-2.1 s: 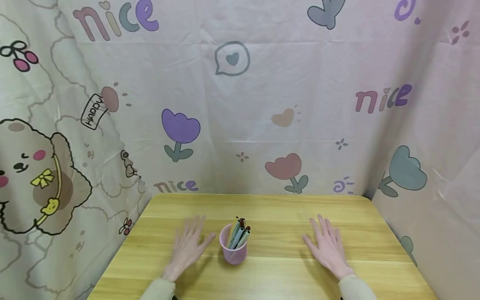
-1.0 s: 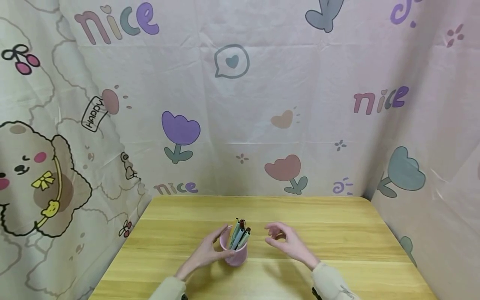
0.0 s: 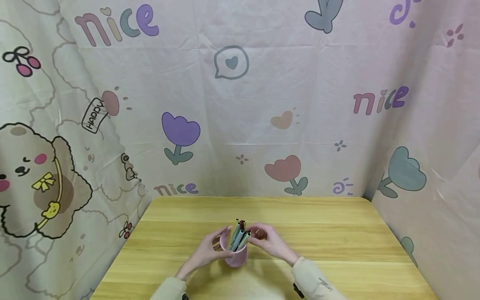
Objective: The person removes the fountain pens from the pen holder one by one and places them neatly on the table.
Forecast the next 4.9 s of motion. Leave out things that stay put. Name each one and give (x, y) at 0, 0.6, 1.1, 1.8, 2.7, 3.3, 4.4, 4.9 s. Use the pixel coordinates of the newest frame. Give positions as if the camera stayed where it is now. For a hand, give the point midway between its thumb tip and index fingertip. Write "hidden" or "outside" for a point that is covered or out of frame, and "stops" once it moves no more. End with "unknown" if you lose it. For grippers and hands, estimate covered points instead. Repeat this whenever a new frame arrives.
light green fountain pen: (242, 243) (243, 243) (242, 243) (245, 239) (261, 229) (276, 240) (279, 253) (281, 256)
right hand: (243, 238) (241, 240) (241, 240) (250, 233) (269, 221) (274, 222) (277, 236) (275, 241)

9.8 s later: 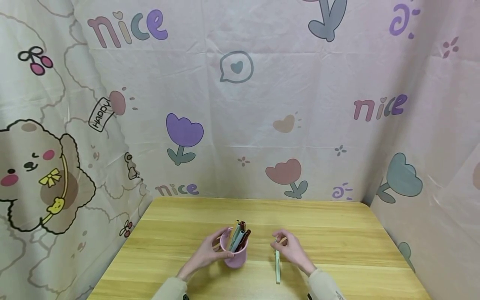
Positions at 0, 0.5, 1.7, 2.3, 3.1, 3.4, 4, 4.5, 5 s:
light blue fountain pen: (237, 242) (237, 242) (237, 242) (237, 241) (237, 242) (238, 242) (240, 242) (244, 239) (251, 235)
right hand: (268, 243) (257, 240) (238, 239) (235, 238) (235, 239) (236, 240) (240, 237) (247, 232) (259, 226)

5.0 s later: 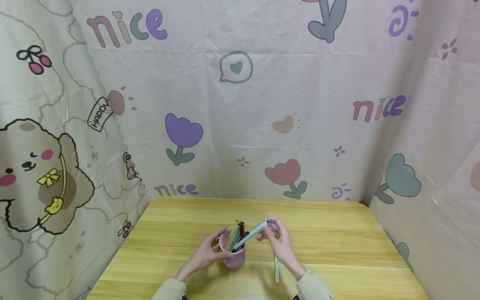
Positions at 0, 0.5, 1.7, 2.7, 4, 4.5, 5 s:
light blue fountain pen: (251, 235) (261, 232) (285, 247) (289, 259) (288, 262) stops
right hand: (258, 226) (269, 224) (285, 232) (286, 244) (282, 250) (279, 249) (279, 247)

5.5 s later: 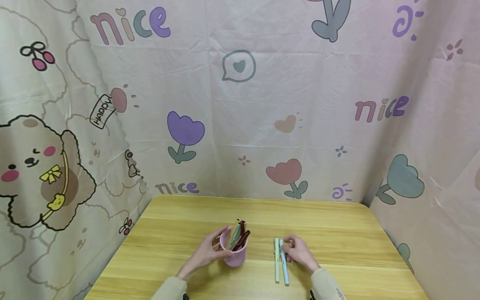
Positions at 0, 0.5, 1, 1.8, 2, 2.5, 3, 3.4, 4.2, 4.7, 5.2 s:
light blue fountain pen: (284, 262) (286, 262) (285, 262) (284, 261) (285, 261) (283, 259) (282, 259) (284, 250) stops
right hand: (280, 248) (279, 250) (278, 250) (278, 248) (278, 248) (278, 247) (279, 243) (273, 235) (248, 227) (236, 228) (235, 230)

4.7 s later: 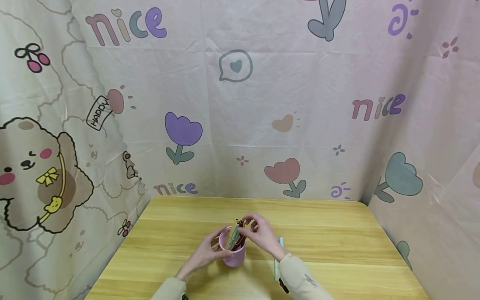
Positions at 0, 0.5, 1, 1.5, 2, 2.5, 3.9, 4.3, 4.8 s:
dark red fountain pen: (241, 232) (241, 232) (240, 234) (241, 233) (243, 228) (250, 219) (280, 225) (288, 235) (296, 242)
right hand: (235, 228) (233, 230) (233, 231) (235, 226) (241, 218) (250, 212) (279, 219) (283, 227) (288, 233)

